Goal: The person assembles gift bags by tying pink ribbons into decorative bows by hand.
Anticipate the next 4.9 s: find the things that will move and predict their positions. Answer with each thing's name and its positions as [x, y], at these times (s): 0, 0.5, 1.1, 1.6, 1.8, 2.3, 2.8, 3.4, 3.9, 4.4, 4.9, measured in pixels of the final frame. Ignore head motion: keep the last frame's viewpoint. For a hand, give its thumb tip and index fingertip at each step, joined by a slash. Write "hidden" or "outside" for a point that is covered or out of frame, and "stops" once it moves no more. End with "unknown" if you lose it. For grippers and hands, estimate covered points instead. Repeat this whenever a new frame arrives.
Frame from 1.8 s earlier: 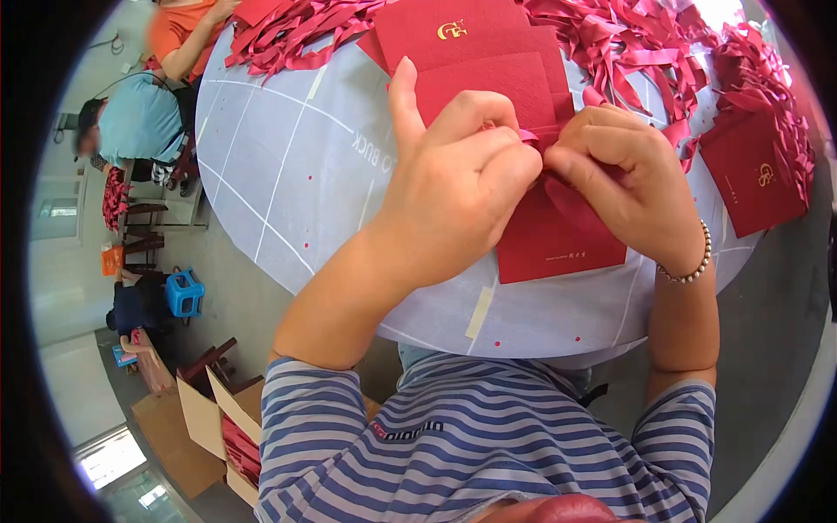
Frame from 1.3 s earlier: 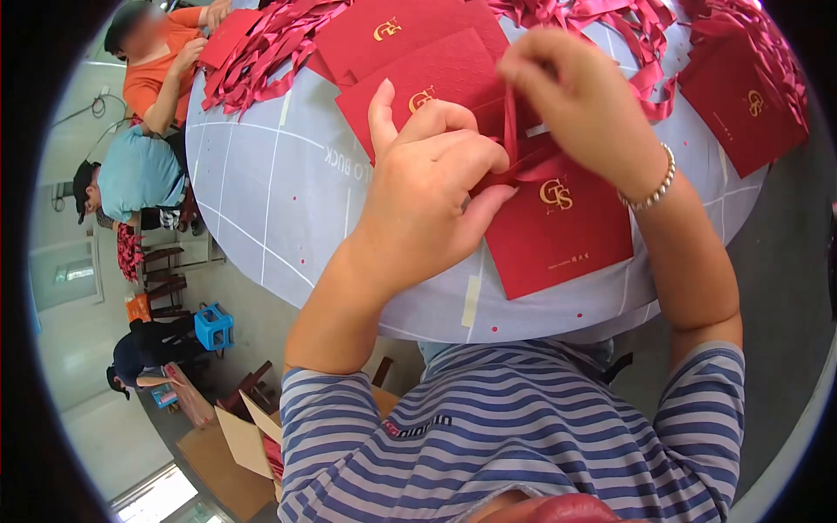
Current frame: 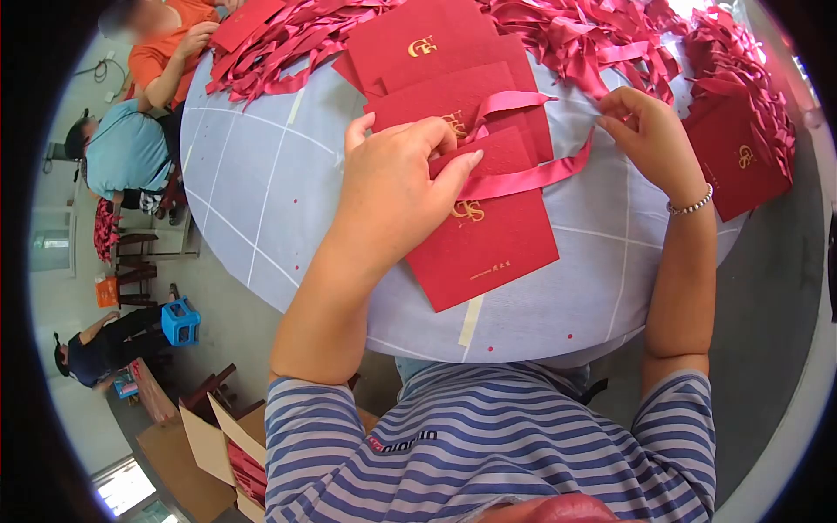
red paper gift bag: [476, 220] [478, 223] [477, 227] [477, 231] [476, 228] [479, 229] [485, 231] [484, 252] [479, 258] [481, 269] [488, 298]
pink satin ribbon: [530, 179] [529, 190] [527, 202] [503, 235] [503, 245] [503, 245] [507, 247] [520, 249] [512, 237] [531, 243] [534, 304]
pink satin ribbon: [504, 103] [504, 103] [504, 103] [504, 103] [504, 103] [504, 103] [504, 103] [504, 103] [504, 103] [504, 103] [515, 127]
left hand: [468, 155]/[443, 158] [473, 159]/[450, 153] [470, 163]/[453, 162] [472, 172]/[458, 165] [471, 173]/[456, 164] [479, 172]/[464, 161] [488, 177]/[475, 166] [490, 192]/[482, 185] [477, 195]/[465, 190] [488, 208]/[482, 203] [509, 258]/[501, 249]
right hand: [598, 121]/[602, 108] [586, 139]/[619, 151] [559, 146]/[561, 140] [514, 176]/[511, 162] [514, 174]/[515, 159] [517, 171]/[517, 165] [518, 172]/[522, 168] [523, 165]/[525, 165] [518, 181]/[521, 171] [532, 190]/[535, 164] [537, 201]/[560, 207]

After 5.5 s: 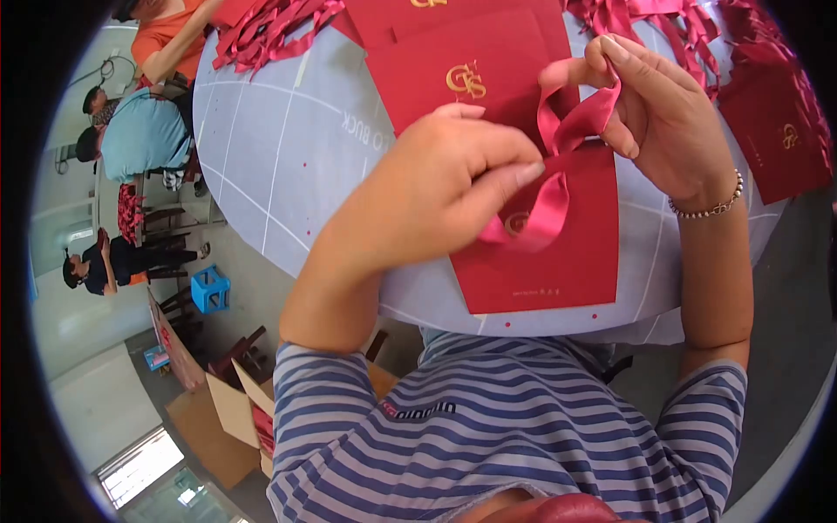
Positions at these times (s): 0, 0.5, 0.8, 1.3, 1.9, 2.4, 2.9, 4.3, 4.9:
red paper gift bag: [539, 233] [525, 242] [519, 238] [537, 219] [518, 214] [550, 252] [600, 275] [554, 277] [605, 236]
pink satin ribbon: [539, 225] [531, 225] [527, 225] [544, 143] [546, 162] [581, 228] [608, 282] [595, 277] [636, 245]
pink satin ribbon: [552, 111] [560, 102] [560, 102] [560, 102] [560, 102] [575, 95] hidden hidden [505, 130]
left hand: [522, 173]/[526, 172] [513, 173]/[538, 154] [509, 168]/[538, 145] [508, 143]/[513, 148] [520, 184]/[515, 157] [534, 233]/[545, 209] [549, 287]/[568, 271] [560, 267]/[553, 252] [532, 262]/[567, 258]
right hand: [614, 42]/[596, 64] [597, 103]/[585, 80] [577, 209]/[556, 196] [560, 134]/[598, 141] [593, 120]/[589, 117] [593, 54]/[601, 64] [542, 206]/[498, 194] [599, 185]/[576, 151] [574, 174]/[555, 136]

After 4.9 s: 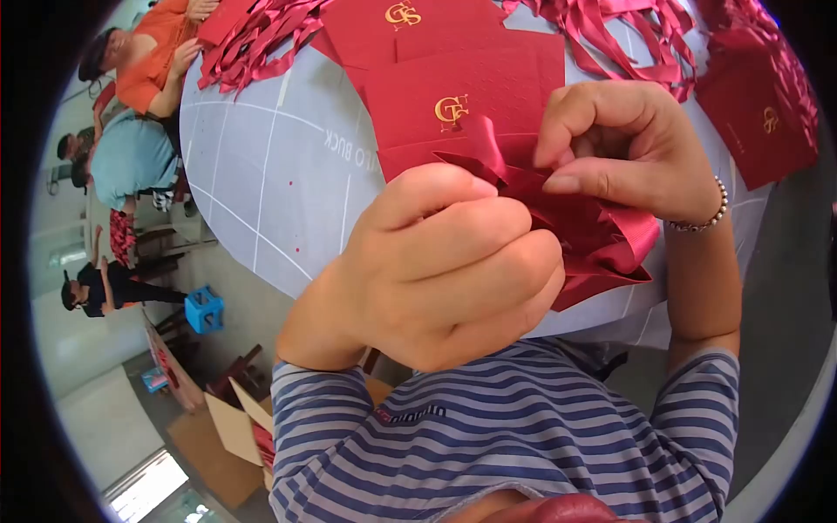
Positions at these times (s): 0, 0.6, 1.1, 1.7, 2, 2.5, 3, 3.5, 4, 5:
red paper gift bag: [582, 242] [573, 250] [560, 242] [538, 256] [540, 269] [524, 271] [523, 241] [533, 244] [750, 123] [757, 126]
red paper gift bag: [455, 115] [455, 115] [455, 115] [455, 115] [455, 115] [455, 115] [455, 115] [455, 115] [465, 139] [480, 170]
pink satin ribbon: [615, 248] [574, 256] [545, 246] [558, 226] [565, 240] [538, 222] [523, 189] [534, 193] hidden hidden
pink satin ribbon: [477, 144] [486, 125] [493, 109] [471, 135] [470, 147] [452, 133] [526, 125] [514, 112] hidden hidden
left hand: [512, 271]/[544, 266] [524, 250]/[556, 236] [515, 229]/[528, 216] [513, 230]/[543, 199] [522, 243]/[551, 218] [516, 243]/[539, 199] [510, 196]/[514, 152] [516, 208]/[522, 165] [467, 125]/[416, 48] [462, 129]/[427, 96]
right hand: [548, 183]/[527, 146] [541, 137]/[542, 123] [545, 182]/[523, 134] [560, 122]/[553, 112] [545, 204]/[523, 187] [522, 120]/[528, 112] [594, 183]/[601, 155] [603, 226]/[613, 182] [792, 160]/[807, 151] [648, 25]/[638, 28]

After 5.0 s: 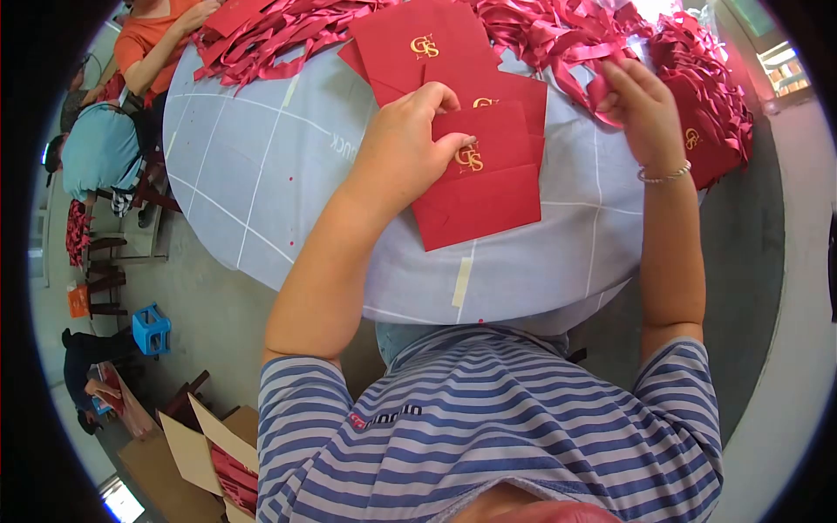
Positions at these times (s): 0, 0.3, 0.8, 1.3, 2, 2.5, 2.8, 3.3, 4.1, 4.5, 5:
red paper gift bag: [473, 174] [477, 179] [485, 177] [476, 181] [483, 161] [488, 166] [489, 165] [490, 164] [511, 169] [521, 177] [485, 180]
pink satin ribbon: [588, 92] [588, 92] [587, 115] [537, 146] [558, 150] [574, 153] [571, 146] [574, 146] [490, 123] [545, 171] [502, 147]
left hand: [466, 139]/[443, 111] [460, 142]/[448, 111] [469, 147]/[459, 113] [456, 148]/[458, 113] [446, 139]/[442, 108] [458, 142]/[456, 106] [455, 140]/[457, 109] [457, 139]/[463, 111] [471, 148]/[478, 118] [483, 147]/[489, 140] [458, 122]/[429, 136]
right hand: [606, 72]/[598, 74] [633, 138]/[639, 128] [574, 126]/[581, 125] [492, 134]/[490, 123] [485, 127]/[479, 115] [474, 127]/[476, 122] [473, 129]/[473, 127] [477, 135]/[477, 129] [499, 133]/[502, 118] [497, 125]/[506, 129] [554, 69]/[553, 74]

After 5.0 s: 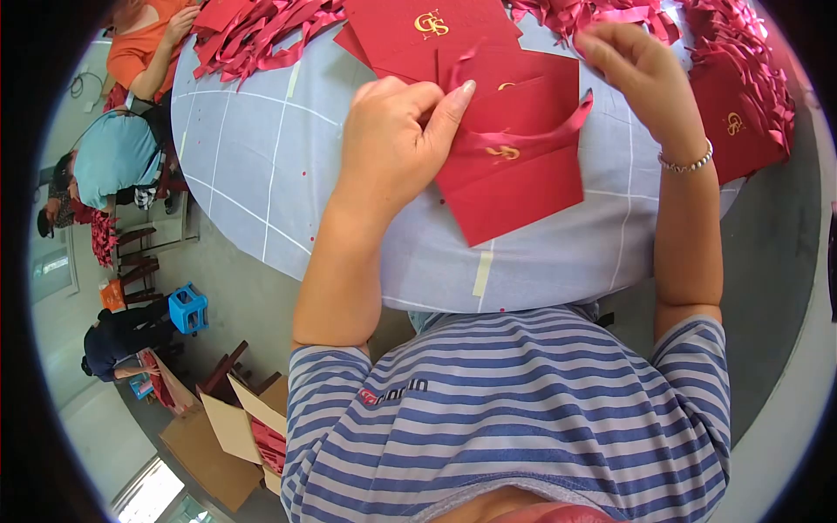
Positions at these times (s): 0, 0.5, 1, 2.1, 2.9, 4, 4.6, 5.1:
red paper gift bag: [507, 167] [502, 164] [497, 171] [488, 178] [488, 182] [486, 189] [488, 189] [497, 197]
pink satin ribbon: [523, 139] [542, 148] [537, 152] [538, 160] [517, 209] [504, 210] [500, 214] [520, 215]
left hand: [473, 108]/[442, 125] [498, 117]/[485, 92] [492, 126]/[473, 102] [482, 127]/[466, 114] [485, 133]/[467, 111] [485, 136]/[468, 125] [480, 137]/[474, 130] [493, 152]/[497, 146]
right hand: [581, 43]/[581, 46] [585, 82]/[594, 99] [574, 120]/[599, 142] [587, 92]/[572, 72] [522, 126]/[529, 101] [516, 139]/[519, 134] [513, 137]/[515, 125] [525, 134]/[537, 120]

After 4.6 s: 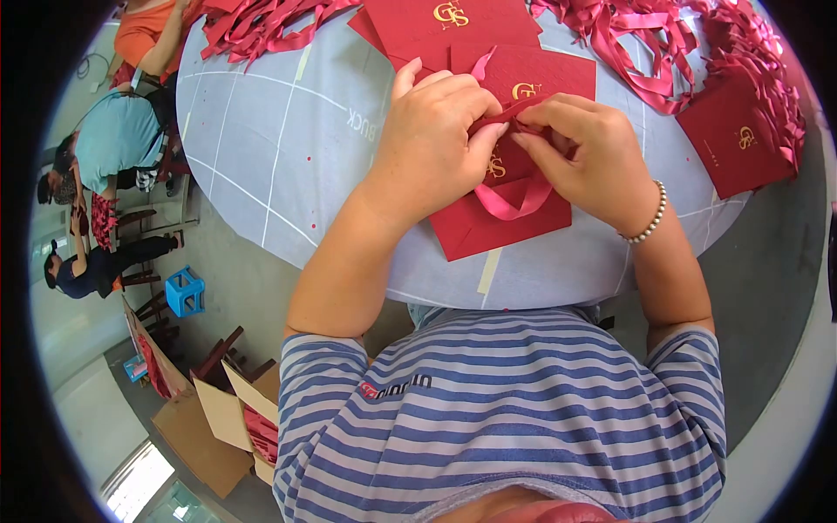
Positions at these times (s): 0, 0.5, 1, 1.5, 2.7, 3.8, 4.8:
red paper gift bag: [501, 183] [511, 191] [509, 194] [520, 204] [546, 180] [563, 196] [547, 175]
pink satin ribbon: [513, 209] [535, 211] [523, 211] [533, 201] [554, 92] [506, 84] [506, 84]
left hand: [496, 130]/[490, 121] [508, 146]/[514, 139] [510, 149]/[515, 142] [524, 160]/[529, 153] [466, 93]/[471, 85] [486, 96]/[476, 77] [497, 145]/[489, 130]
right hand: [529, 131]/[532, 120] [543, 129]/[556, 116] [530, 96]/[532, 102] [539, 72]/[546, 84] [626, 41]/[624, 38] [593, 50]/[606, 45] [632, 36]/[630, 21]

